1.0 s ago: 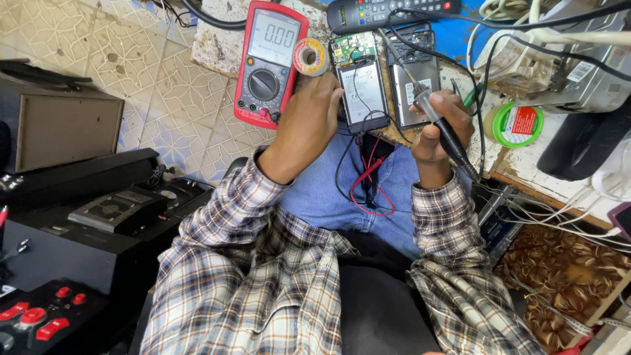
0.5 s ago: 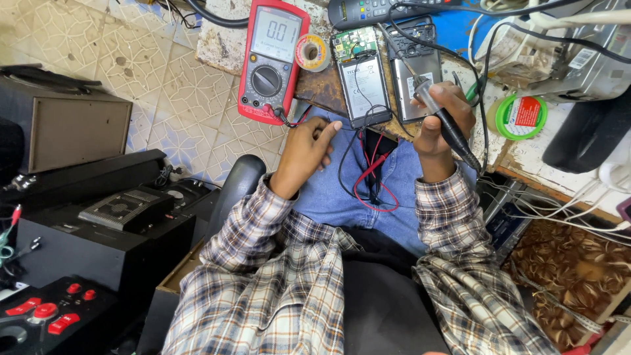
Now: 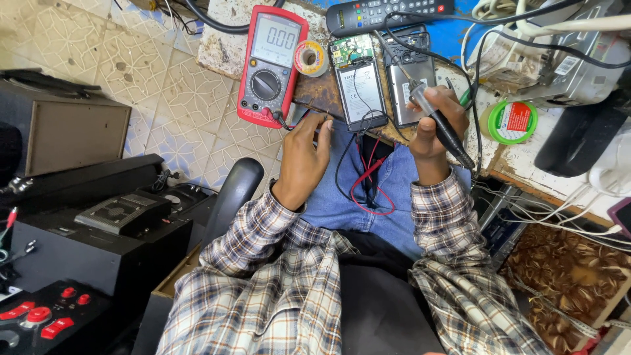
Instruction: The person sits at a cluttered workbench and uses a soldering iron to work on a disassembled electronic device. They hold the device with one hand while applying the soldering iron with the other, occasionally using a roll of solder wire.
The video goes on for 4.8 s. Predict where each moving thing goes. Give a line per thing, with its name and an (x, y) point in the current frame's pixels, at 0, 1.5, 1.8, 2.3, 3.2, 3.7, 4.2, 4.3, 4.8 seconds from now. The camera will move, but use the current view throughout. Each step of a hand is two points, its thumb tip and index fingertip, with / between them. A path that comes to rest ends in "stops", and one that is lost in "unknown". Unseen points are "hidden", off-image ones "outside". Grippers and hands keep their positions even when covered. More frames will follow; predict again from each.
black-handled soldering iron: (430, 109) (435, 111) (435, 111) (434, 117) (424, 102) (425, 101) (424, 100) (424, 100) (428, 94)
left hand: (327, 121)/(332, 120) (346, 70)/(343, 70) (350, 66)/(348, 65) stops
right hand: (424, 124)/(425, 93) (430, 121)/(429, 93) (434, 122)/(430, 96) (431, 117)/(426, 105) (416, 98)/(415, 88) (418, 98)/(416, 87) (414, 97)/(414, 87) (414, 97)/(414, 87) (421, 91)/(419, 83)

